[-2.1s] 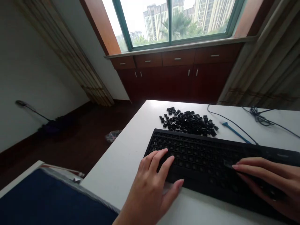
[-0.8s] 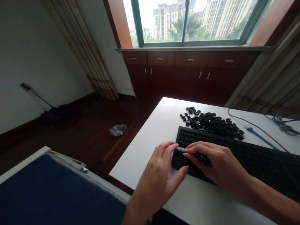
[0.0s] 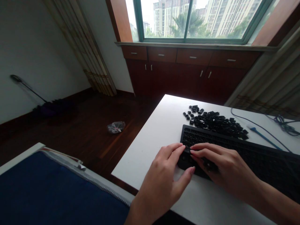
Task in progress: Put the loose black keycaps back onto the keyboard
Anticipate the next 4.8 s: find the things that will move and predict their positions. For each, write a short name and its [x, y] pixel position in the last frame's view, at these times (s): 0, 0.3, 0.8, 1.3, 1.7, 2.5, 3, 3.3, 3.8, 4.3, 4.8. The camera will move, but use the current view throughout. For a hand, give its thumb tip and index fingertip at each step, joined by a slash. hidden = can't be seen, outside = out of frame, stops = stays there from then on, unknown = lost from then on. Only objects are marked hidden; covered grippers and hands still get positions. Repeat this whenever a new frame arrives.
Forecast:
wide black keycap: [187, 150] [188, 151] [190, 149] [188, 151] [189, 146] [282, 139] outside [299, 167] [290, 172] outside [293, 161]
handful of black keycaps: [210, 165] [210, 165] [212, 159] [212, 165] [215, 161] outside outside outside outside outside outside
left hand: [191, 169]/[188, 147] [190, 169]/[188, 148] [190, 168]/[188, 146] [190, 168]/[187, 147] [190, 167]/[186, 146] [189, 164]/[186, 146] [258, 158]/[266, 147] [273, 168]/[281, 161] [275, 178]/[283, 171] [272, 176]/[282, 168] [270, 175]/[280, 169]
right hand: [200, 159]/[192, 157] [203, 161]/[194, 159] [200, 162]/[194, 147] [201, 158]/[192, 156] [202, 154]/[193, 150] outside/[293, 143] outside outside outside outside outside

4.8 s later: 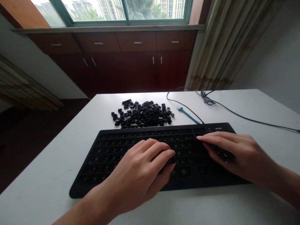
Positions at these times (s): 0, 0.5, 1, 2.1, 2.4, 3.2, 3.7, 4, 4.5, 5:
wide black keycap: [194, 139] [190, 145] [188, 148] [186, 160] [186, 160] [189, 160] [193, 160] [191, 162] [197, 145] [213, 117]
handful of black keycaps: [225, 156] [224, 163] [219, 163] [223, 180] [224, 180] [223, 180] [228, 170] [222, 176] [230, 160] [237, 128]
left hand: [170, 166]/[177, 155] [171, 165]/[177, 156] [170, 167]/[177, 157] [170, 167]/[177, 157] [171, 166]/[177, 156] [182, 168]/[191, 163] [182, 171]/[190, 162] [183, 170]/[191, 162] [167, 152]/[172, 139] [146, 117]/[152, 113]
right hand: [210, 147]/[199, 140] [209, 155]/[198, 149] [209, 156]/[195, 150] [211, 165]/[194, 161] [215, 166]/[195, 163] [208, 168]/[194, 163] [206, 163]/[199, 152] [204, 168]/[196, 160] [212, 154]/[202, 144] [222, 126]/[218, 119]

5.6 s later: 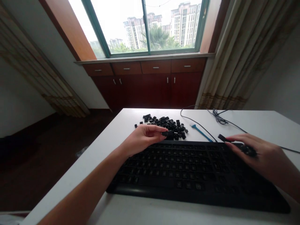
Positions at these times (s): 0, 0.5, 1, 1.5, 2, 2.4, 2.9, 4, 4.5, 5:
wide black keycap: [222, 138] [217, 144] [230, 135] [231, 135] [233, 134] [233, 136] [233, 136] [233, 136] [233, 136] hidden
handful of black keycaps: [248, 151] [246, 158] [254, 145] [252, 143] [254, 140] [258, 153] [247, 173] [249, 174] [241, 161] [231, 143]
black keycap: [168, 134] [167, 138] [185, 158] [197, 159] [216, 164] [214, 164] [200, 163] hidden hidden hidden
left hand: [166, 137]/[168, 130] [169, 144]/[171, 136] [183, 165]/[185, 163] [205, 171]/[199, 157] [227, 176]/[219, 163] [225, 172]/[221, 160] [205, 172]/[204, 164] [183, 182]/[181, 185] [182, 180]/[183, 182] [183, 180]/[184, 182]
right hand: [232, 149]/[228, 140] [230, 156]/[223, 146] [237, 142]/[235, 137] [239, 139]/[236, 136] [239, 137]/[238, 138] [238, 149]/[233, 141] [228, 172]/[221, 166] [231, 173]/[221, 166] unknown

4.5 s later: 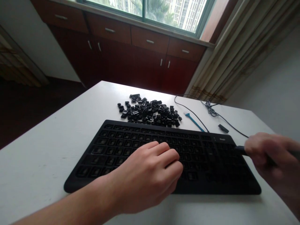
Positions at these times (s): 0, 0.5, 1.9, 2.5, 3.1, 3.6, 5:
wide black keycap: [224, 129] hidden hidden [199, 144] [191, 159] [157, 159] [86, 172]
handful of black keycaps: [243, 153] [250, 135] [222, 141] [217, 151] [210, 167] [213, 177] [157, 147]
left hand: [178, 173]/[177, 174] [178, 172]/[178, 174] [177, 172]/[178, 175] [178, 165]/[185, 152] [184, 167]/[188, 158] [146, 170]/[155, 153] [72, 179]/[91, 169]

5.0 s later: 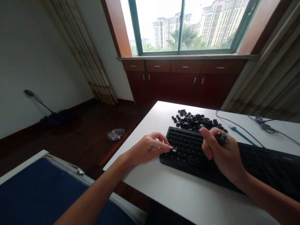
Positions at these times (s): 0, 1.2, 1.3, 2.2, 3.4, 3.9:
wide black keycap: [173, 149] [169, 147] [168, 147] [168, 151] [164, 152] [164, 152]
handful of black keycaps: [221, 139] [187, 153] [188, 153] [186, 157] [196, 134] [172, 130]
left hand: [167, 152]/[173, 149] [166, 149]/[171, 146] [165, 149]/[171, 146] [164, 155]/[169, 155] [161, 144]/[167, 141] [154, 134]/[156, 133]
right hand: [204, 131]/[211, 147] [179, 151]/[171, 149] [181, 152]/[172, 149] [180, 156]/[173, 155] [174, 132]/[185, 148] [157, 123]/[170, 140]

